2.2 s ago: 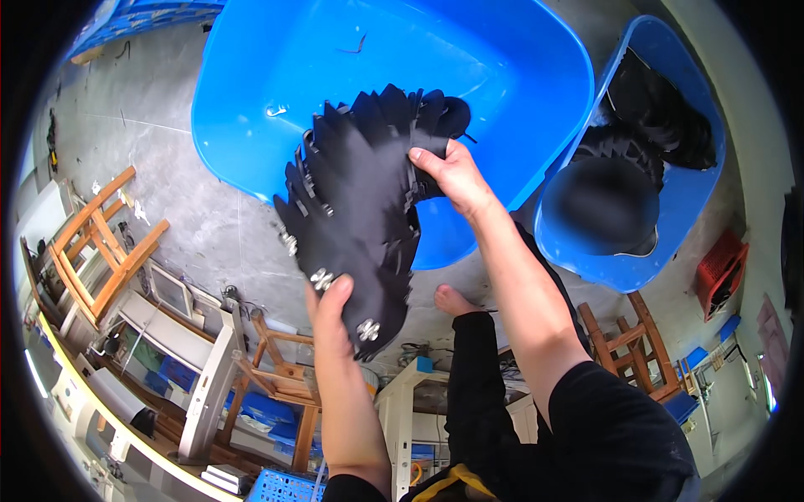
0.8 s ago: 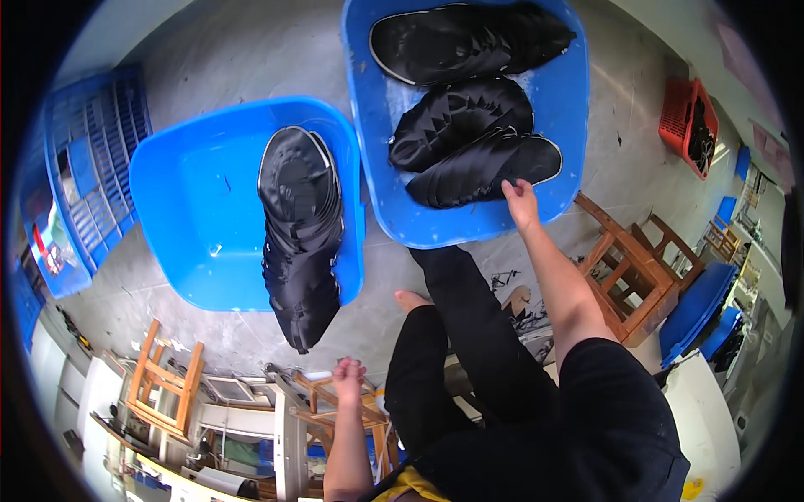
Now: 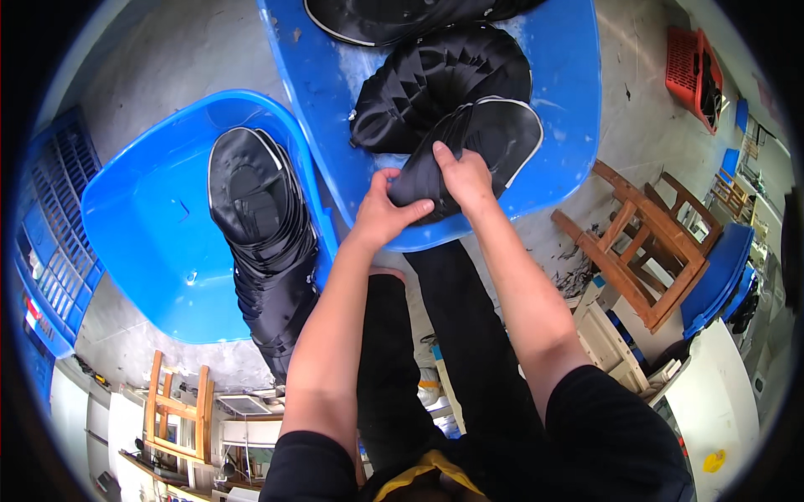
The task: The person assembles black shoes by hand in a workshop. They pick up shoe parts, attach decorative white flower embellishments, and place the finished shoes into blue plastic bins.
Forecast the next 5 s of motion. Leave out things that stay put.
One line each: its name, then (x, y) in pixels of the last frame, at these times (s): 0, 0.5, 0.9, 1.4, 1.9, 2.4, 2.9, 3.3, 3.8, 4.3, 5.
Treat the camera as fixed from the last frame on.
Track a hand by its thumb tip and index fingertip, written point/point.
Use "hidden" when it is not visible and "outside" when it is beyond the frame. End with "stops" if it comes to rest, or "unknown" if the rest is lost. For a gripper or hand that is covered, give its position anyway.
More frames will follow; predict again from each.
stack of black shoe uppers with pale edging: (471, 153) (392, 221) (266, 226) (242, 201) (246, 215) (249, 215) (241, 213) (244, 218) stops
short stack of black shoe uppers with white flowers: (433, 82) (433, 82) (433, 82) (433, 82) (433, 82) (433, 82) (433, 82) (433, 82) (427, 106) (421, 131) (420, 154)
left hand: (424, 202)/(394, 171) (371, 284)/(357, 258) (256, 291)/(241, 248) (232, 250)/(255, 243) (241, 264)/(233, 264) (267, 255)/(241, 241) (315, 233)/(298, 215) (312, 247)/(300, 232) (385, 159)/(354, 129) (379, 185)/(388, 187) (389, 230)/(380, 226)
right hand: (439, 143)/(452, 160) (375, 271)/(388, 245) (258, 319)/(259, 284) (235, 250)/(244, 237) (271, 254)/(268, 234) (451, 139)/(455, 128) (419, 3)/outside (490, 3)/(533, 6) (415, 141)/(417, 118) (391, 153)/(398, 149) (403, 174)/(414, 164)

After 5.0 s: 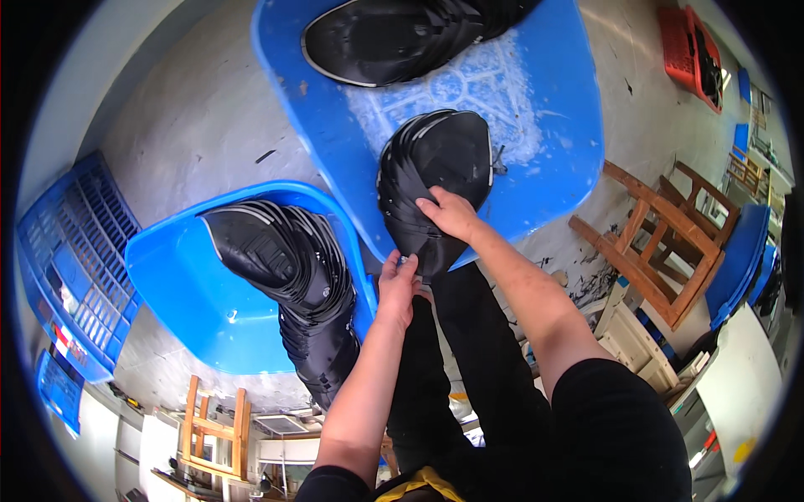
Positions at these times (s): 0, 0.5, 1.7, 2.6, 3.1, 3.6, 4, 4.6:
long stack of black shoe uppers with white flowers: (320, 351) (320, 351) (284, 373) (275, 272) (254, 302) (261, 336) (270, 330) (271, 339)
stack of black shoe uppers with pale edging: (283, 257) (283, 257) (207, 304) (230, 290) hidden hidden hidden hidden
short stack of black shoe uppers with white flowers: (433, 182) (407, 202) (407, 202) (407, 202) (407, 202) (407, 202) (407, 202) (423, 171)
left hand: (411, 255)/(404, 251) (326, 403)/(313, 401) (329, 406)/(314, 406) (320, 298)/(306, 293) (279, 323)/(260, 340) (296, 362)/(293, 378) (282, 344)/(275, 364) (361, 283)/(334, 258)
right hand: (420, 201)/(431, 190) (310, 241)/(294, 225) (254, 324)/(252, 302) (270, 206)/(258, 213) (228, 277)/(222, 271) (263, 355)/(249, 337) (283, 342)/(262, 324) (390, 266)/(374, 230)

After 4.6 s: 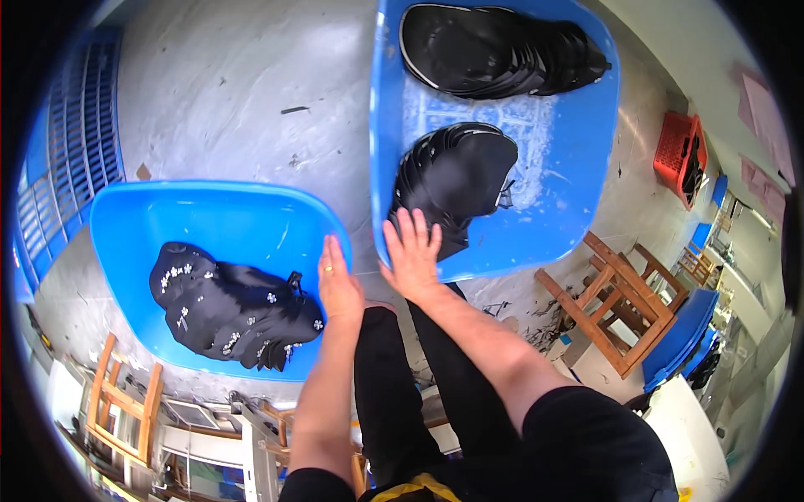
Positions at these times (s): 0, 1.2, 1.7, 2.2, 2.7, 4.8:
short stack of black shoe uppers with white flowers: (452, 182) (342, 240) (246, 271) (263, 256) (267, 270) (270, 259)
loose stack of black shoe uppers with white flowers: (500, 53) (500, 53) (500, 53) (500, 53) (527, 56) (521, 308)
left hand: (348, 275)/(332, 240) (315, 306)/(351, 283) (324, 272)/(282, 259) (334, 258)/(299, 237) (318, 268)/(282, 249) (453, 290)/(507, 274)
right hand: (385, 265)/(386, 222) (357, 319)/(348, 244) (308, 249)/(306, 251) (494, 163)/(494, 147) (547, 73)/(589, 71) (525, 405)/(550, 328)

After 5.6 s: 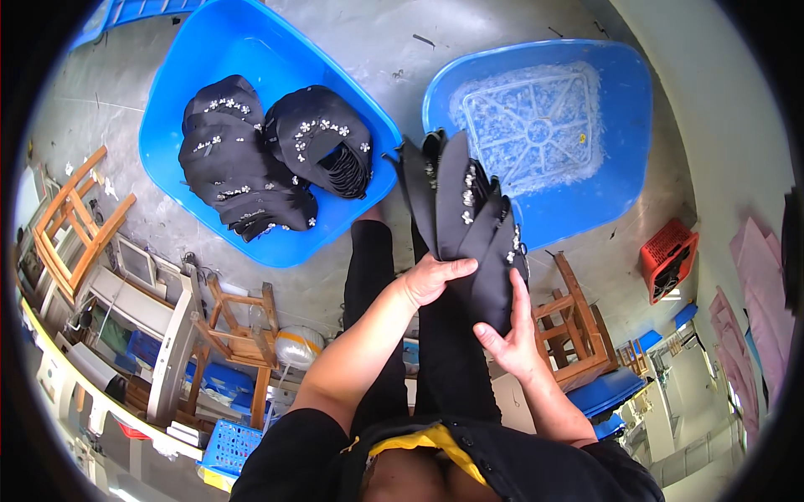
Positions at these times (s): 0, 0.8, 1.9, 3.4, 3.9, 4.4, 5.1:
loose stack of black shoe uppers with white flowers: (471, 226) (450, 233) (442, 226) (402, 225) (373, 225) (379, 218) (297, 150)
left hand: (472, 266)/(482, 239) (401, 236)/(436, 232) (370, 226)/(419, 228) (416, 264)/(428, 219) (397, 256)/(399, 227) (414, 263)/(418, 226) (286, 178)/(314, 152)
right hand: (476, 326)/(516, 269) (430, 361)/(439, 324) (534, 300)/(515, 281) (455, 335)/(452, 313) (512, 359)/(506, 343) (456, 289)/(463, 268) (343, 242)/(315, 202)

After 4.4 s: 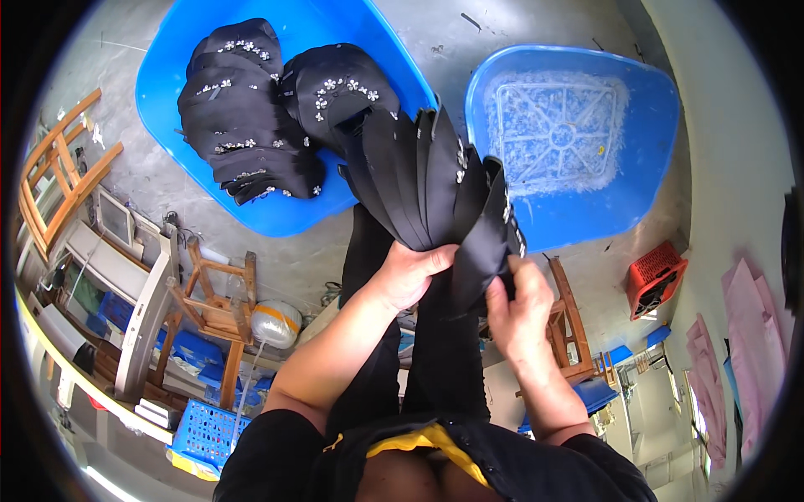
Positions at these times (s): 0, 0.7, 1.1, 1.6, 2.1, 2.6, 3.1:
loose stack of black shoe uppers with white flowers: (433, 195) (344, 100) (335, 101) (341, 97) (331, 84) (332, 104) (332, 104)
left hand: (455, 251)/(458, 211) (307, 134)/(346, 110) (337, 155)/(338, 145) (388, 154)/(371, 154) (390, 182)/(356, 168) (368, 286)/(358, 279) (429, 337)/(430, 331)
right hand: (490, 284)/(503, 263) (369, 217)/(350, 165) (375, 168)/(380, 128) (384, 117)/(410, 98) (353, 150)/(354, 92) (416, 167)/(419, 123) (485, 178)/(484, 155)

